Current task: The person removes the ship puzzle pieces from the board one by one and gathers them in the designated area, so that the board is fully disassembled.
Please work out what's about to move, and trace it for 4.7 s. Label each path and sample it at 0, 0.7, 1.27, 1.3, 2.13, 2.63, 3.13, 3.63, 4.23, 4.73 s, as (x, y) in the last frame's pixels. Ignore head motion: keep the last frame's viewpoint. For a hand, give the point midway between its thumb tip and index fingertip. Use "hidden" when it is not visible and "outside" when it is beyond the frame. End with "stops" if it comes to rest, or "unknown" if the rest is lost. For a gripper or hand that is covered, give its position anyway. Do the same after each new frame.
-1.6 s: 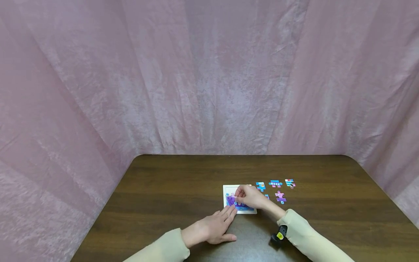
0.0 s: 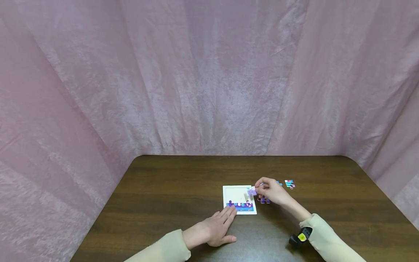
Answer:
purple edge puzzle piece: hidden (265, 191) (275, 191) (276, 191) (291, 195) (293, 197) (296, 198) stops

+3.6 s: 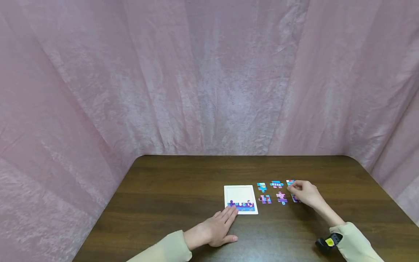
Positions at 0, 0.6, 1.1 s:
right hand: (285, 189) (260, 195) unknown

